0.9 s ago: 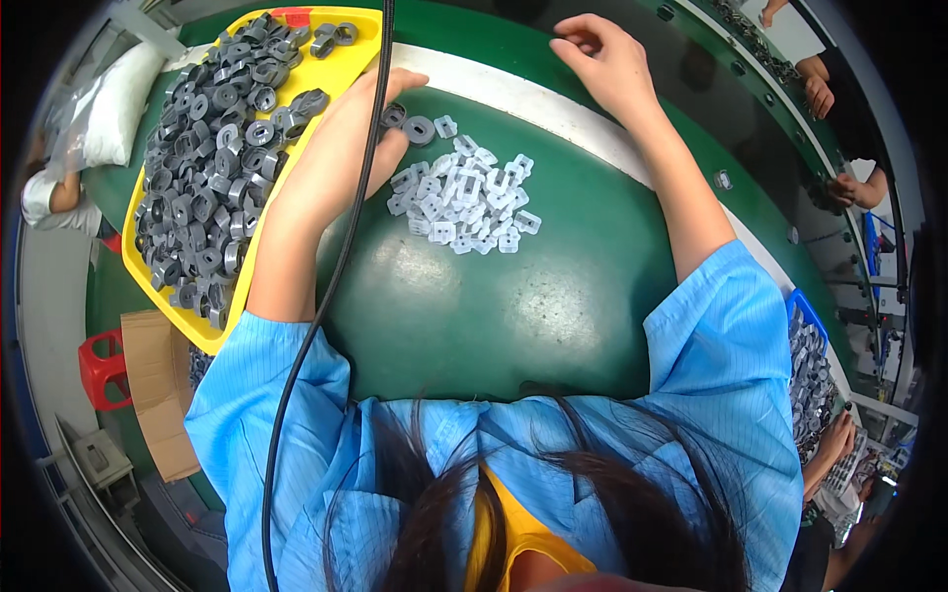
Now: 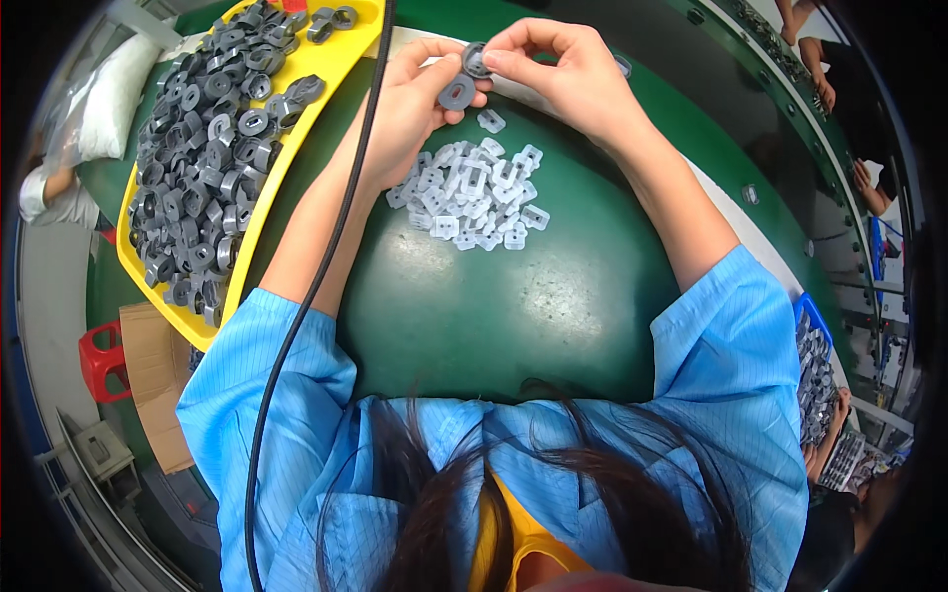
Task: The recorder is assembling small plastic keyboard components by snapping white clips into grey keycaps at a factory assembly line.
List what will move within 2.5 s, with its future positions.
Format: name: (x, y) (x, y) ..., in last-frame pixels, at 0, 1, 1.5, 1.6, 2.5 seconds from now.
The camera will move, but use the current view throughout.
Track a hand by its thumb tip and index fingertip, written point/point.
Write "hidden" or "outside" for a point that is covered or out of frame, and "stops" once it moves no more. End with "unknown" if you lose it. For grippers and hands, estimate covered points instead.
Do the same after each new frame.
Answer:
grey plastic keycap: (476, 61) (505, 53) (518, 50) (542, 50) hidden
grey plastic keycap: (456, 93) (444, 88) (460, 87) (452, 81) (473, 64)
white plastic clip: (490, 120) (490, 120) (490, 120) (490, 120) (478, 60)
left hand: (455, 54)/(477, 56) (463, 100)/(464, 65) (474, 108)/(475, 64) (467, 95)/(461, 49) (495, 79)/(462, 51)
right hand: (485, 59)/(487, 57) (483, 90)/(475, 58) (520, 57)/(521, 43) (544, 50)/(547, 36) (489, 62)/(486, 60)

